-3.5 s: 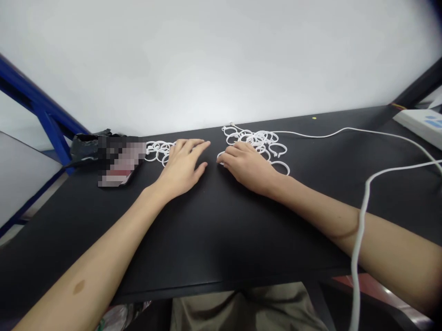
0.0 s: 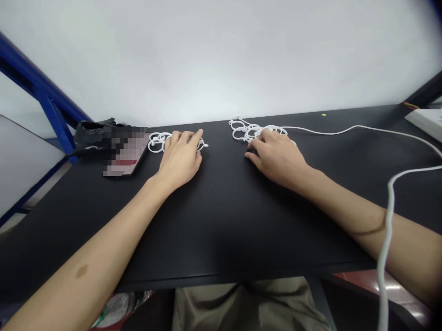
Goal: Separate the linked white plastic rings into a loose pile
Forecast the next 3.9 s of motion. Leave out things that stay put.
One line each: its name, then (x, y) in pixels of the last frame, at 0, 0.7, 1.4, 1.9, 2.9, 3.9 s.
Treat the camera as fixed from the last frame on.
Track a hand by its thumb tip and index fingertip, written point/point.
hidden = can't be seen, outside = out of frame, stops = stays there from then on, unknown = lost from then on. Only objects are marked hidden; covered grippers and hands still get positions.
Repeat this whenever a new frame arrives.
left hand: (200, 149)/(202, 131) (199, 158)/(208, 138) (230, 170)/(234, 162) (230, 171)/(234, 163) (230, 171)/(234, 163) (234, 171)/(238, 158)
right hand: (248, 154)/(252, 150) (255, 150)/(245, 149) (257, 153)/(248, 150) (253, 154)/(252, 154) (260, 146)/(248, 147) (254, 152)/(246, 152)

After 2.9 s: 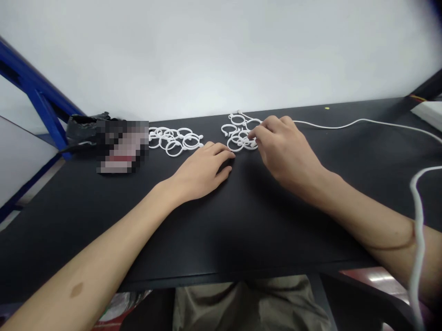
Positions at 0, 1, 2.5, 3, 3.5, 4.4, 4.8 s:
white plastic ring: hidden (245, 146) (231, 146) (234, 146) (231, 150) (201, 140) (195, 139)
left hand: (230, 167)/(234, 158) (234, 167)/(238, 153) (227, 146)/(227, 147) (230, 151)/(234, 151) (238, 157)/(239, 140) (206, 145)/(208, 131) (201, 142)/(206, 139)
right hand: (262, 140)/(250, 142) (256, 147)/(247, 147) (244, 151)/(231, 153) (232, 152)/(234, 142) (241, 147)/(236, 153) (243, 156)/(241, 152) (246, 152)/(246, 152)

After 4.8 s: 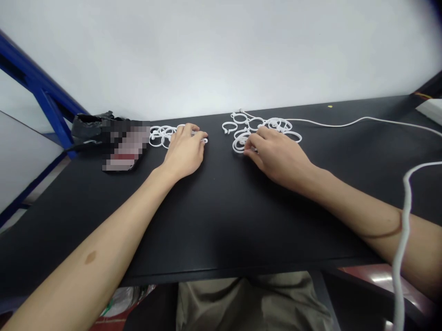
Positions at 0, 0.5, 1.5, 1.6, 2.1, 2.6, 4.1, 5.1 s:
white plastic ring: (242, 141) (237, 141) (226, 159) (227, 160) (231, 158) (230, 153) (227, 138) (193, 132)
white plastic ring: hidden hidden hidden hidden hidden (239, 147) (241, 136) (239, 138)
left hand: (204, 141)/(208, 138) (232, 156)/(237, 132) (234, 157)/(227, 161) (234, 157)/(227, 161) (242, 164)/(233, 160) (240, 160)/(238, 157) (236, 142)/(235, 152) (203, 128)/(205, 130)
right hand: (248, 150)/(248, 151) (247, 145)/(242, 145) (235, 156)/(232, 155) (232, 157)/(234, 156) (237, 151)/(240, 154) (235, 150)/(236, 140) (239, 139)/(245, 145) (241, 136)/(248, 143)

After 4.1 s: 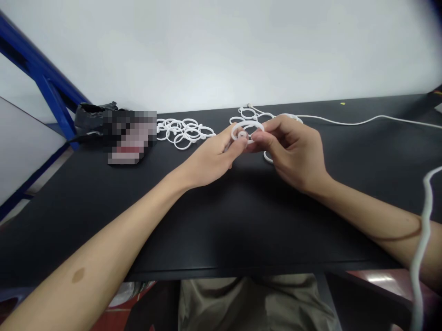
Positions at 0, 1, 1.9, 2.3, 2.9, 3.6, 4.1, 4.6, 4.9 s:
white plastic ring: (240, 132) (201, 126) (208, 124) (208, 124) (208, 124) (208, 124) (208, 124) (208, 124) hidden
white plastic ring: (253, 131) (251, 133) (256, 136) (244, 137) (244, 148) (247, 151) (248, 150) (246, 151) (227, 141)
left hand: (247, 137)/(245, 148) (210, 122)/(212, 125) (249, 139)/(245, 141) (234, 137)/(236, 138) (252, 156)/(251, 140) (257, 159)/(252, 145) (257, 156)/(253, 144) (255, 160)/(250, 147) (233, 148)/(237, 130)
right hand: (252, 134)/(256, 141) (254, 131)/(259, 139) (245, 136)/(256, 146) (261, 125)/(247, 134) (252, 139)/(250, 145) (247, 143)/(254, 151) (250, 140)/(249, 145) (249, 143)/(251, 151) (249, 146)/(250, 133)

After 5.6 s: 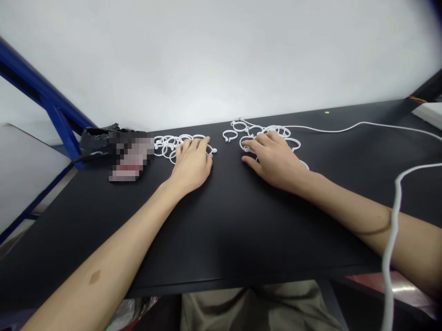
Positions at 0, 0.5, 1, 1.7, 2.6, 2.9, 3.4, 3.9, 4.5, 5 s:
white plastic ring: (248, 143) (244, 147) (239, 155) (242, 143) (237, 157) (237, 159) (208, 144) (201, 140) hidden hidden
left hand: (210, 153)/(211, 139) (222, 158)/(226, 137) (232, 167)/(231, 166) (234, 163)/(233, 148) (235, 164)/(242, 150) (241, 167)/(244, 152) (214, 150)/(219, 133) (206, 152)/(216, 135) (233, 157)/(232, 159) (236, 161)/(240, 155)
right hand: (245, 157)/(244, 145) (246, 152)/(246, 153) (237, 168)/(237, 165) (252, 151)/(245, 150) (239, 158)/(238, 156) (243, 155)/(246, 163) (233, 171)/(230, 152) (238, 170)/(233, 162) (240, 164)/(240, 160) (239, 154)/(242, 157)

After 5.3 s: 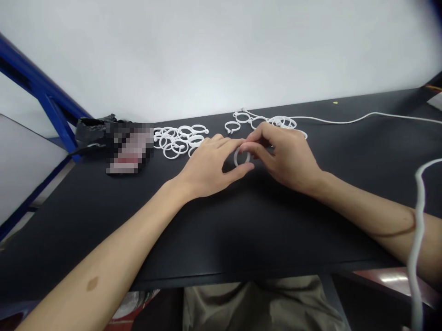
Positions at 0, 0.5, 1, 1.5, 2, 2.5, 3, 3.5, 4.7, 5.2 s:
white plastic ring: (242, 157) (221, 142) (214, 143) (212, 144) (212, 144) (212, 144) hidden hidden hidden hidden
white plastic ring: (233, 126) (233, 126) (233, 126) (237, 128) (240, 130) (242, 140) (229, 145) (228, 146) (223, 142) (220, 140)
white plastic ring: (306, 158) (306, 158) (306, 158) (306, 158) (306, 158) (306, 158) (306, 158) (306, 158) hidden (269, 151)
left hand: (248, 163)/(246, 151) (227, 145)/(224, 130) (217, 149)/(220, 135) (214, 149)/(217, 139) (213, 148)/(214, 136) (217, 150)/(221, 131) (230, 153)/(230, 141) (238, 152)/(230, 142) (230, 150)/(227, 136) (216, 146)/(217, 132)
right hand: (241, 144)/(248, 149) (240, 143)/(234, 121) (237, 153)/(230, 139) (232, 151)/(227, 141) (233, 149)/(226, 145) (243, 145)/(227, 127) (235, 147)/(220, 127) (231, 145)/(233, 146) (235, 146)/(232, 131) (264, 147)/(274, 122)

